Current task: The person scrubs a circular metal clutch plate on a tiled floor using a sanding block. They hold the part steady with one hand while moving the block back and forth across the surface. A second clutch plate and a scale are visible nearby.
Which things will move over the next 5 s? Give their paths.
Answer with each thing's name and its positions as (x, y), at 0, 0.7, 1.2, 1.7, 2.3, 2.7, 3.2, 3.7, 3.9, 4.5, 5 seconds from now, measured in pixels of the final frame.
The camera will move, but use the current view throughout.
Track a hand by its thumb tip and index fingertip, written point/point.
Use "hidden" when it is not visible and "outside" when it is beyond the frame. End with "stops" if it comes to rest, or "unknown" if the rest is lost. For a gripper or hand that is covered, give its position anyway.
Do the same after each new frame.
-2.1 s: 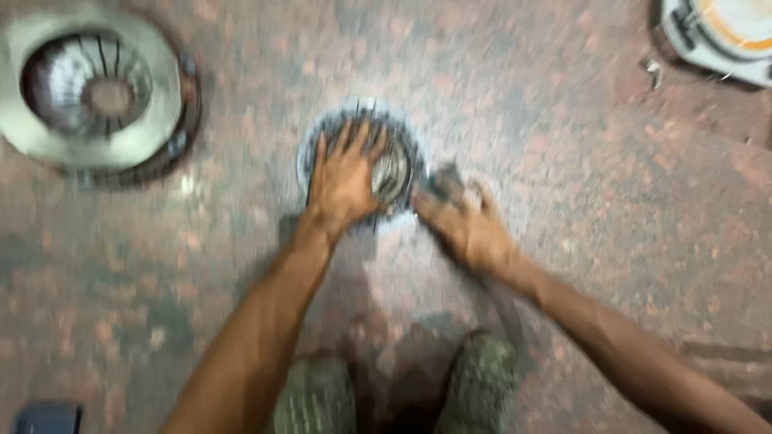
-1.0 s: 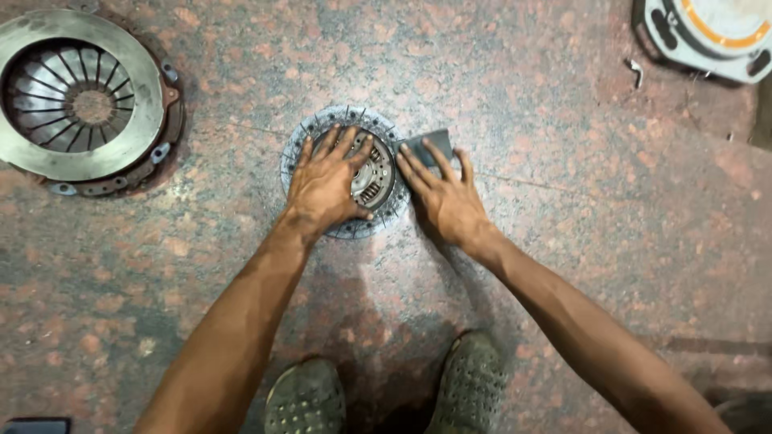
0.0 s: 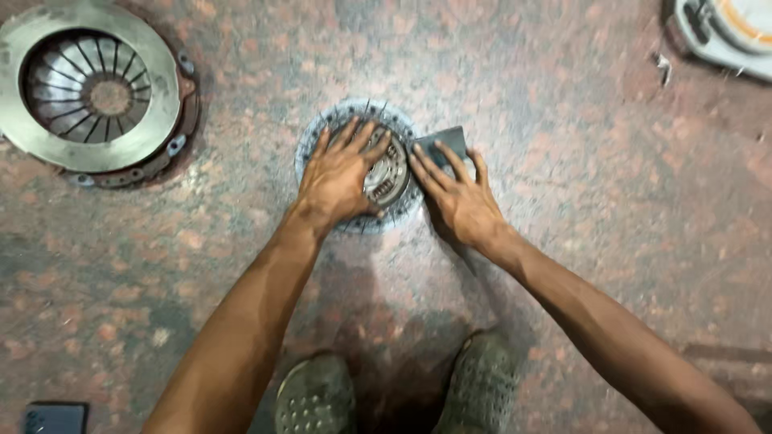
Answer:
round clutch disc with springs: (361, 165) (355, 168) (345, 169) (343, 179) (343, 177) (351, 181) (346, 170) (347, 161) (348, 179) stops
dark gray sanding block: (443, 158) (441, 146) (436, 170) (429, 202) (428, 202) (432, 215) (433, 181) (434, 177) (433, 203) (437, 188) (431, 184)
left hand: (378, 222)/(387, 133) (366, 223)/(392, 142) (392, 208)/(348, 125) (385, 218)/(342, 129) (381, 222)/(345, 138) (386, 222)/(349, 134) (389, 212)/(349, 122) (396, 198)/(350, 114) (385, 221)/(350, 128) (377, 223)/(361, 130) (377, 224)/(359, 130)
right hand: (445, 206)/(411, 167) (452, 178)/(404, 142) (447, 201)/(402, 163) (439, 224)/(397, 193) (426, 239)/(396, 196) (430, 229)/(399, 197) (435, 225)/(402, 184) (435, 221)/(402, 179) (431, 234)/(403, 194) (436, 233)/(406, 192) (437, 227)/(402, 185)

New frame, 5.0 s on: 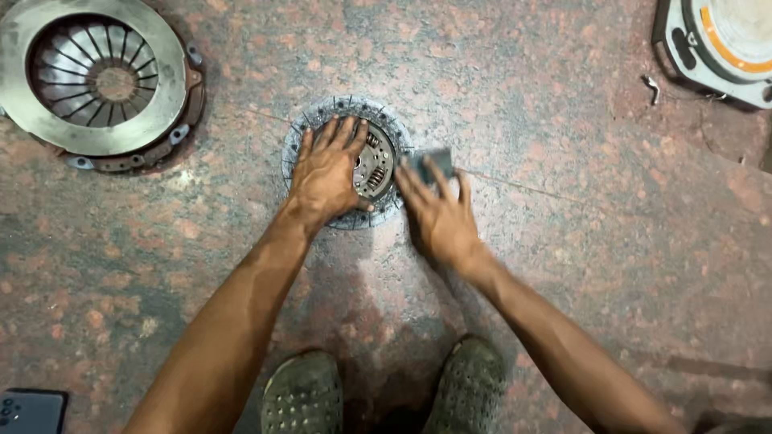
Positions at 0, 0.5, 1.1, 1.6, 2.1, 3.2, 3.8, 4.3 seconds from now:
dark gray sanding block: (428, 178) (433, 193) (439, 144) (441, 157) (438, 195) (433, 156) (434, 170) (439, 168)
left hand: (372, 214)/(361, 120) (368, 221)/(365, 128) (364, 213)/(383, 120) (385, 202)/(365, 110) (377, 212)/(371, 115) (371, 214)/(369, 119) (369, 218)/(372, 126) (366, 224)/(386, 136)
right hand: (431, 221)/(400, 177) (432, 227)/(404, 185) (449, 176)/(405, 139) (444, 196)/(413, 150) (433, 211)/(409, 174) (434, 199)/(410, 149) (429, 215)/(406, 171) (435, 200)/(408, 150)

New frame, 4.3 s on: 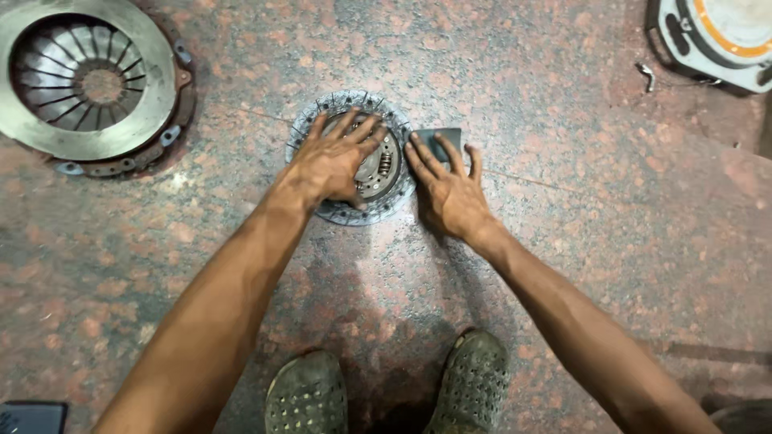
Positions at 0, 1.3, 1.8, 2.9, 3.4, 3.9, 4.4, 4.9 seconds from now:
round clutch disc with springs: (351, 158) (354, 164) (355, 157) (354, 171) (357, 158) (357, 164) (366, 150) (363, 136)
dark gray sanding block: (437, 159) (439, 192) (439, 157) (441, 202) (443, 163) (443, 197) (450, 178) (443, 162)
left hand: (364, 217)/(383, 126) (379, 214)/(355, 109) (376, 208)/(360, 103) (356, 224)/(377, 125) (402, 193)/(353, 107) (392, 205)/(361, 111) (393, 196)/(372, 98) (385, 189)/(354, 115)
right hand: (433, 191)/(405, 141) (443, 211)/(409, 170) (441, 201)/(409, 156) (449, 224)/(413, 180) (440, 189)/(417, 141) (445, 222)/(418, 172) (452, 219)/(424, 164) (447, 217)/(447, 167)

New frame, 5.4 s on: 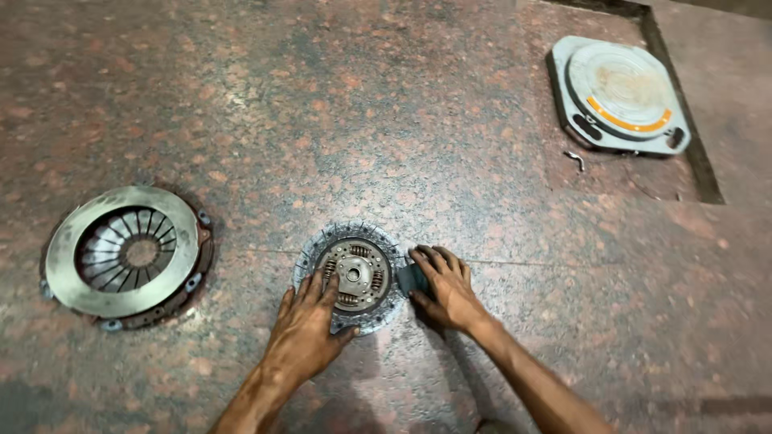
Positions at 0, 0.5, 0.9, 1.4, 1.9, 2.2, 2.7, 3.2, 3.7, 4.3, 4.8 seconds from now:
round clutch disc with springs: (351, 277) (343, 282) (351, 278) (343, 295) (338, 301) (341, 300) stops
dark gray sanding block: (417, 280) (428, 334) (421, 374) (408, 306) (409, 301) (389, 262) (394, 271) (399, 293) (392, 269) (402, 305) (402, 296)
left hand: (354, 334)/(331, 274) (392, 298)/(352, 244) (389, 307)/(358, 245) (388, 304)/(331, 253) (384, 316)/(327, 261) (384, 319)/(329, 263) (378, 324)/(335, 255) (382, 315)/(334, 258) (384, 312)/(335, 260) (387, 312)/(337, 260) (381, 322)/(346, 257)
right hand: (413, 293)/(414, 252) (427, 325)/(431, 321) (421, 355)/(427, 341) (406, 289)/(412, 298) (390, 285)/(408, 273) (381, 261)/(399, 248) (382, 262)/(399, 259) (388, 277)/(398, 274) (382, 254)/(391, 251) (396, 289)/(399, 281) (394, 286)/(398, 281)

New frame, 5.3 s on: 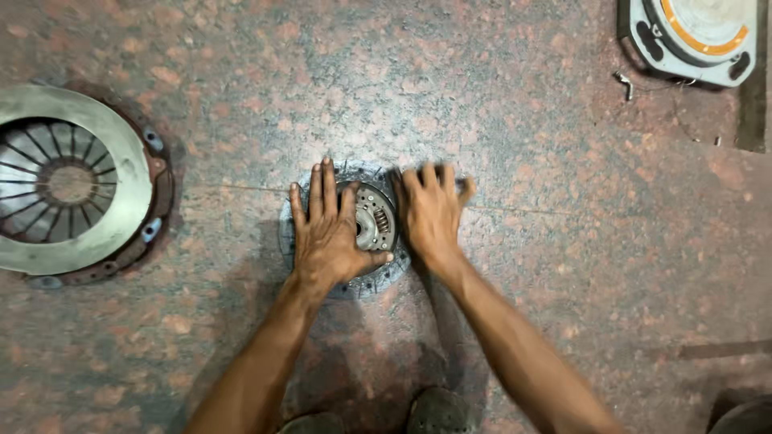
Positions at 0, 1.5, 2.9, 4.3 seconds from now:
round clutch disc with springs: (346, 229) hidden (372, 199) (377, 190)
dark gray sanding block: (408, 200) (433, 219) (436, 207) (439, 214)
right hand: (406, 180)/(406, 170) (430, 213)/(435, 202) (437, 195)/(442, 188) (437, 201)/(443, 195)

